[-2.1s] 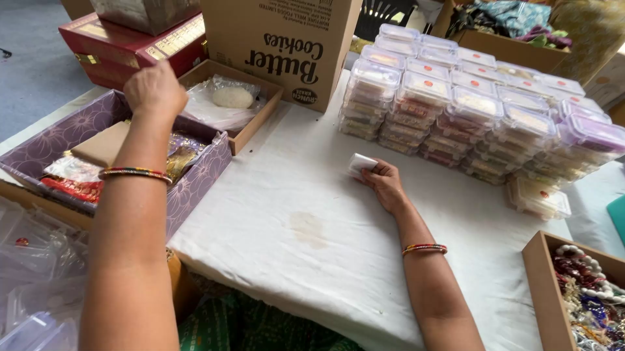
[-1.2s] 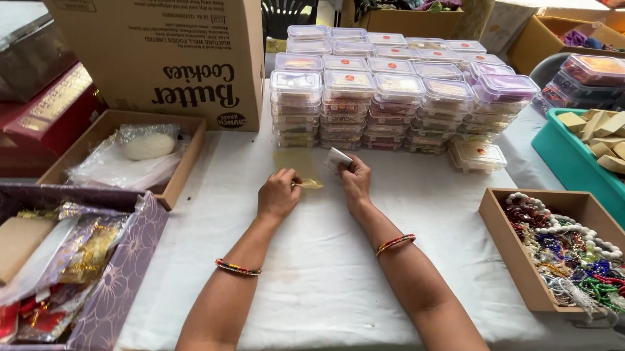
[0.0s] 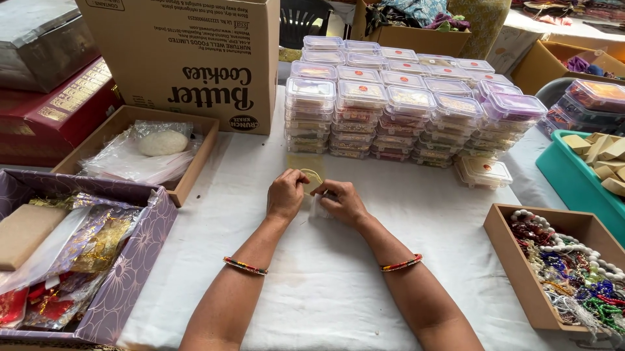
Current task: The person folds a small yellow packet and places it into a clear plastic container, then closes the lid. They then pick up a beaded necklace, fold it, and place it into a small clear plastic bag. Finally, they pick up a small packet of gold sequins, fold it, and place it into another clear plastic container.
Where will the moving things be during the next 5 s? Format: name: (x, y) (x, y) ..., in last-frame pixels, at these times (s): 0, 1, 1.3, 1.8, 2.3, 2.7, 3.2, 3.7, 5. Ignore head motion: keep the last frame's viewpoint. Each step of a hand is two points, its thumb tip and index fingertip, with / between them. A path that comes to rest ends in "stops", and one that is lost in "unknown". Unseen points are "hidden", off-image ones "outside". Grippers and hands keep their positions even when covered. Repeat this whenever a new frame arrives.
small white packet: (329, 196) (325, 189) (318, 187) (320, 190) (317, 190) (318, 184) (320, 175) (324, 187) (308, 187)
sheer yellow pouch: (307, 174) (307, 167) (301, 168) (310, 172) (309, 171) (310, 171) (316, 176) (320, 179) (305, 171)
left hand: (301, 179)/(306, 179) (311, 197)/(324, 181) (307, 189)/(319, 180) (310, 188)/(307, 182) (304, 190)/(304, 183) (305, 187)/(307, 185) (304, 164)/(301, 156) (319, 180)/(315, 175) (301, 175)/(309, 175)
right hand: (323, 199)/(316, 194) (328, 182)/(338, 175) (325, 182)/(333, 171) (327, 183)/(333, 179) (324, 189)/(326, 184) (317, 202)/(316, 184) (324, 169)/(324, 164) (329, 162)/(331, 162) (320, 182)/(323, 172)

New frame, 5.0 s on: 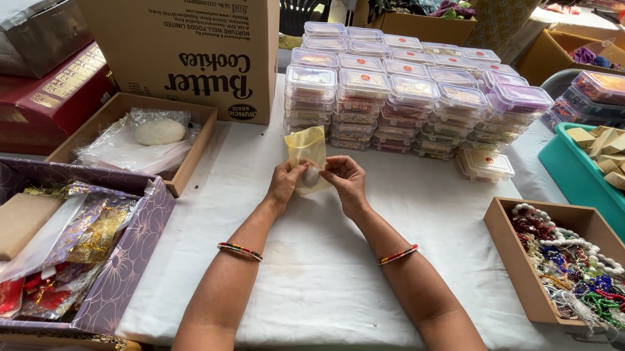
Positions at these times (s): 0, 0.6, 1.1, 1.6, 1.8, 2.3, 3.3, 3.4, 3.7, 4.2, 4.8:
small white packet: (311, 175) (316, 167) (321, 175) (311, 174) (316, 168) (313, 179) (317, 185) (316, 186) (318, 187) (313, 191) (314, 193)
sheer yellow pouch: (308, 160) (315, 150) (316, 155) (309, 152) (309, 150) (312, 159) (323, 167) (323, 169) (323, 178) (320, 185) (315, 190)
left hand: (304, 164)/(312, 164) (304, 158)/(307, 165) (309, 162)/(313, 166) (298, 153)/(302, 157) (301, 152)/(310, 158) (302, 156)/(316, 159) (312, 174)/(317, 168) (310, 172)/(315, 167) (315, 170)/(315, 170) (310, 171)/(313, 167) (306, 176)/(307, 170)

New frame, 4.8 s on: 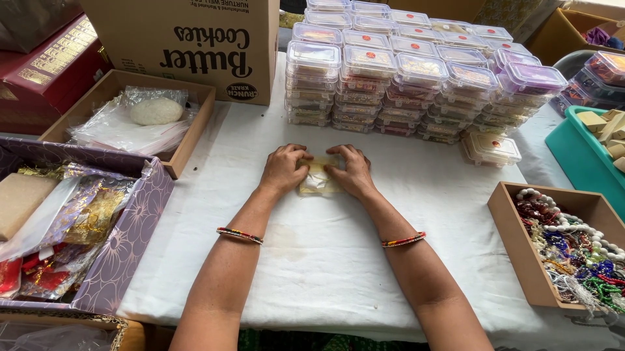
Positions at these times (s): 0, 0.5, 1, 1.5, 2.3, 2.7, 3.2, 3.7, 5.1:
sheer yellow pouch: (317, 177) (320, 175) (321, 179) (314, 173) (310, 175) (310, 172) (312, 164) (318, 172) (316, 169)
left hand: (308, 163)/(309, 157) (309, 157)/(308, 156) (313, 174)/(311, 161) (296, 168)/(301, 170) (301, 176)/(299, 176) (305, 178)/(303, 171) (312, 166)/(310, 159) (310, 159)/(313, 157) unknown
right hand: (324, 168)/(328, 153) (329, 161)/(331, 157) (332, 165)/(335, 164) (329, 172)/(328, 176) (316, 185)/(317, 181) (315, 178)/(315, 173) (320, 163)/(320, 161) stops

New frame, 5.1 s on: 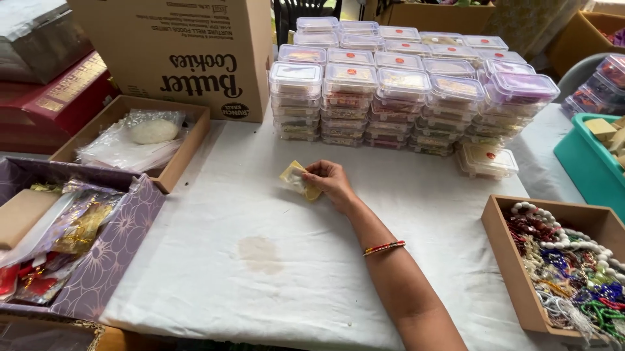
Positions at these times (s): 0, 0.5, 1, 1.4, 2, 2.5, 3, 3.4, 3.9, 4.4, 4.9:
sheer yellow pouch: (300, 180) (299, 182) (328, 159) (340, 157) (296, 165) (302, 187) (300, 188) (299, 186) (305, 186) hidden hidden
clear plastic container with hinged lid: hidden hidden (287, 148) (301, 154) (302, 175) (306, 178) (302, 179) (302, 183) (305, 180) (303, 173) (301, 175)
right hand: (304, 174)/(304, 171) (302, 175)/(303, 172) (333, 154)/(337, 152) (344, 151)/(348, 151) (303, 166)/(303, 162) (304, 180)/(302, 177) (306, 192)/(307, 189) (311, 192)/(312, 190) (345, 143)/(343, 133) (311, 174)/(316, 153) (307, 188)/(307, 166)

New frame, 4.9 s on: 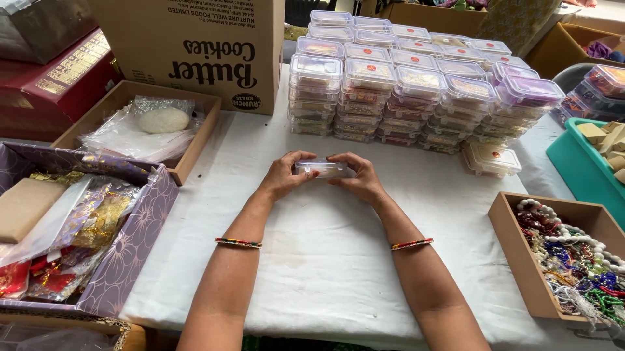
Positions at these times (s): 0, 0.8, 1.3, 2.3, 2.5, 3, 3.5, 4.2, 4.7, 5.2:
clear plastic container with hinged lid: (321, 170) (321, 165) (319, 165) (375, 146) (467, 137) (501, 144) (498, 143) (496, 143) (492, 143) (490, 144)
left hand: (321, 175)/(315, 159) (318, 178)/(313, 151) (318, 177)/(315, 151) (320, 175)/(311, 136) (314, 173)/(316, 136) (309, 174)/(317, 141) (307, 173)/(315, 146) (308, 173)/(313, 149) (307, 173)/(312, 151) (307, 173)/(310, 153)
right hand: (328, 183)/(328, 161) (325, 175)/(326, 151) (325, 175)/(324, 149) (385, 148)/(390, 142) (485, 142)/(484, 136) (524, 153)/(519, 149) (520, 158)/(516, 149) (519, 158)/(513, 150) (515, 157)/(503, 140) (484, 167)/(494, 146)

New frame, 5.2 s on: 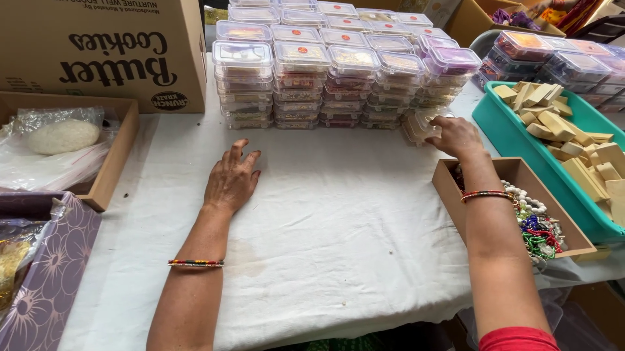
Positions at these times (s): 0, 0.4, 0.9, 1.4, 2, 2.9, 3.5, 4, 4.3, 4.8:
cream beaded necklace: hidden hidden hidden hidden (499, 215) (512, 93) (291, 211) (274, 202) (277, 205) (273, 208)
pale gold beaded strand: hidden hidden hidden hidden hidden (431, 221) (431, 221) (500, 180) hidden hidden
left hand: (256, 175)/(257, 154) (257, 174)/(255, 156) (256, 172)/(252, 158) (256, 175)/(253, 158) (258, 174)/(259, 158) (262, 178)/(262, 160) (300, 180)/(304, 168) (253, 155)/(260, 148) (267, 163)/(270, 148) (258, 162)/(258, 151)
right hand: (425, 143)/(431, 123) (436, 125)/(432, 121) (477, 116)/(461, 111) (495, 190)/(493, 178) (474, 204)/(478, 198) (570, 27)/(564, 33) (403, 180)/(399, 166) (530, 159)/(532, 152) (458, 169)/(460, 137) (272, 159)/(269, 160)

